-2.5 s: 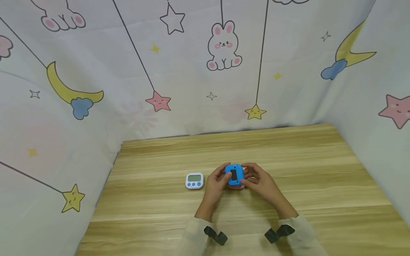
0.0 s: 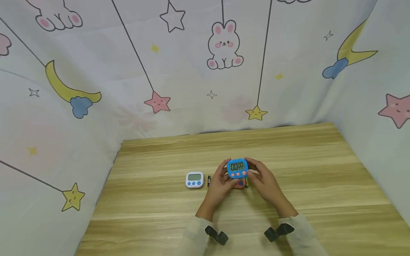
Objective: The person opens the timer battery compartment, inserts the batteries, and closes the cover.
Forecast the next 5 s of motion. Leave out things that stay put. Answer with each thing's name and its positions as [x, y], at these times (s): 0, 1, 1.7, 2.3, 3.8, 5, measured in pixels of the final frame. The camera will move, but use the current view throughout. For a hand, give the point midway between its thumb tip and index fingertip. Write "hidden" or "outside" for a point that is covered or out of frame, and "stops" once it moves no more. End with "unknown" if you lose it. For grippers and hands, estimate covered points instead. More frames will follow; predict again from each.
blue digital timer: [238, 169] [243, 172] [257, 174] [270, 172] [270, 174] [270, 177]
pink digital timer: [240, 183] hidden [236, 180] [237, 178] [235, 174] [238, 167]
right hand: [242, 165] [242, 171] [255, 174] [267, 172] [268, 168] [240, 160]

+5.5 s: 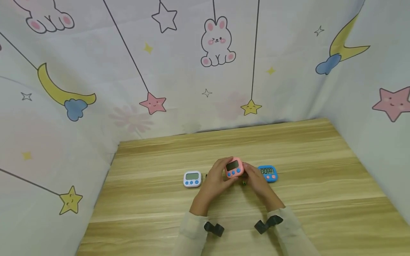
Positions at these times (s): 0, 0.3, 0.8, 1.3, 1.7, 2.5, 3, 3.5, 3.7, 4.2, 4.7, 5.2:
left hand: [232, 166] [232, 166] [231, 165] [228, 162] [226, 161] [222, 162] [222, 164] [221, 163] [222, 163] [223, 164] [225, 166] [228, 166]
right hand: [236, 162] [234, 163] [233, 162] [231, 163] [229, 166] [226, 169] [229, 166] [230, 165] stops

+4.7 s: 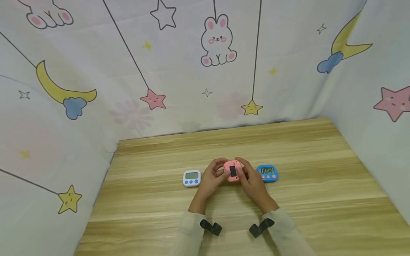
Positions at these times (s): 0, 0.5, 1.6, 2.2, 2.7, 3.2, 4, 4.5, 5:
pink digital timer: [233, 171] [234, 172] [234, 171] [233, 171] [234, 170] [233, 171] [224, 164] [220, 161] [221, 161]
pink battery cover: hidden hidden hidden [241, 171] [242, 170] [242, 170] [239, 169] [231, 173] [225, 180]
left hand: [225, 165] [227, 165] [227, 165] [227, 164] [226, 164] [225, 164] [217, 159] [212, 157] [212, 157]
right hand: [232, 163] [232, 164] [232, 163] [232, 163] [236, 163] [237, 166] [235, 166] [228, 169] [221, 175]

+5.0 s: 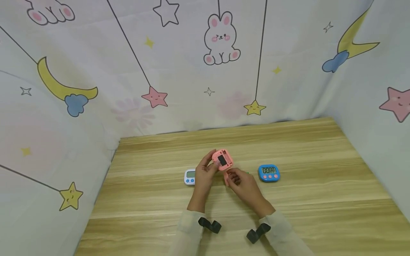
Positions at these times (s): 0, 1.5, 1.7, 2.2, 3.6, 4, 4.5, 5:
green and yellow battery: hidden [248, 173] [248, 173] hidden [248, 178] [246, 175] [243, 170] [239, 166]
right hand: [222, 174] [222, 175] [222, 175] [223, 176] [242, 176] [240, 175] [236, 170] [234, 166]

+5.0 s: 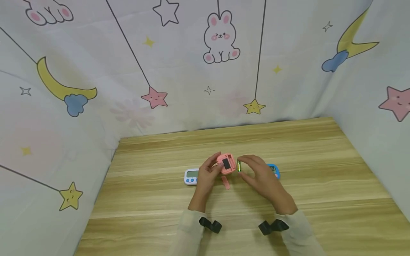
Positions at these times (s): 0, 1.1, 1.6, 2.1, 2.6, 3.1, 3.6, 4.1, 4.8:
green and yellow battery: [240, 166] [236, 168] [235, 166] [235, 166] [234, 165] [233, 165] [237, 166] [231, 163] [227, 160]
right hand: [234, 166] [231, 169] [232, 166] [233, 164] [232, 164] [231, 163] [234, 165] [229, 164] [220, 177]

